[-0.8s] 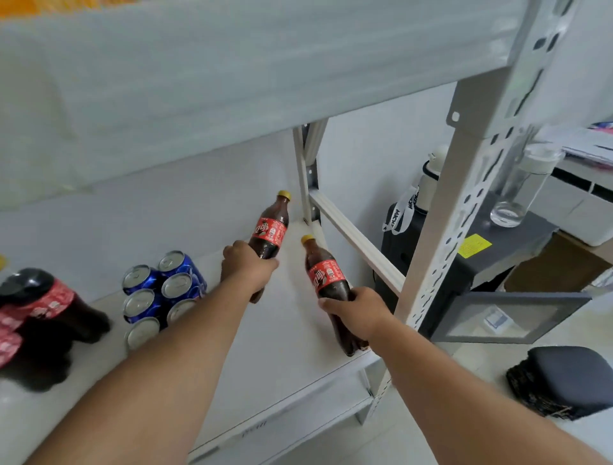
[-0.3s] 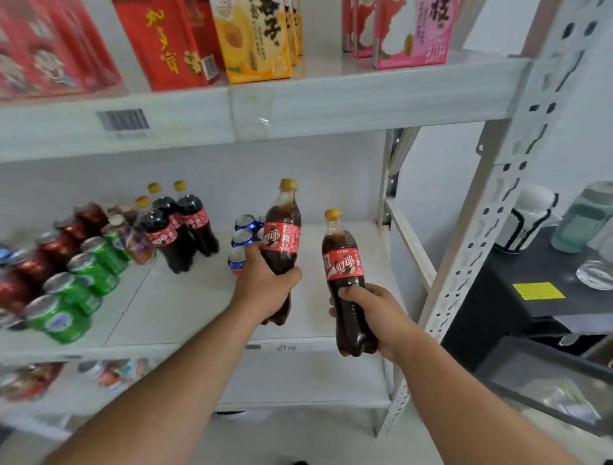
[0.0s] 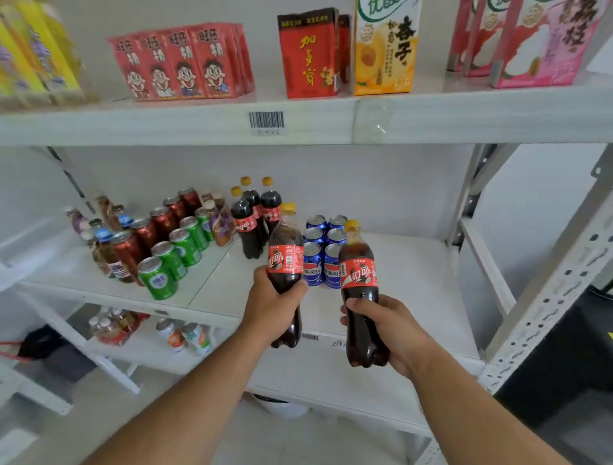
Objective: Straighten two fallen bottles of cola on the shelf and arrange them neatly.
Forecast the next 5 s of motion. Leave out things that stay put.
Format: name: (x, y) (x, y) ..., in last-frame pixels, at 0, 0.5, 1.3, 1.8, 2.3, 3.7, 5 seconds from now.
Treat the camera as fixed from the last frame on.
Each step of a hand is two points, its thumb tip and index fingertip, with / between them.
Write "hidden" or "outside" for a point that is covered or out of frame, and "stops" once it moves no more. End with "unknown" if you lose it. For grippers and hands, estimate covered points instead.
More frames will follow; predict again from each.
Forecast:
cola bottle with yellow cap: (285, 274) (206, 257) (230, 245) (239, 251) (241, 250) (244, 252) (254, 239)
cola bottle with yellow cap: (360, 292) (253, 259) (255, 230) (260, 234) (263, 227) (263, 220) (263, 220)
left hand: (303, 282)/(283, 268) (222, 270)/(205, 251) (238, 262)/(229, 242) (246, 271)/(237, 250) (245, 273)/(239, 255) (242, 275)/(240, 259) (249, 265)/(249, 250)
right hand: (350, 305)/(349, 302) (243, 277)/(262, 264) (258, 255)/(262, 242) (259, 259)/(272, 244) (262, 252)/(273, 243) (250, 274)/(251, 267) (251, 259)/(256, 251)

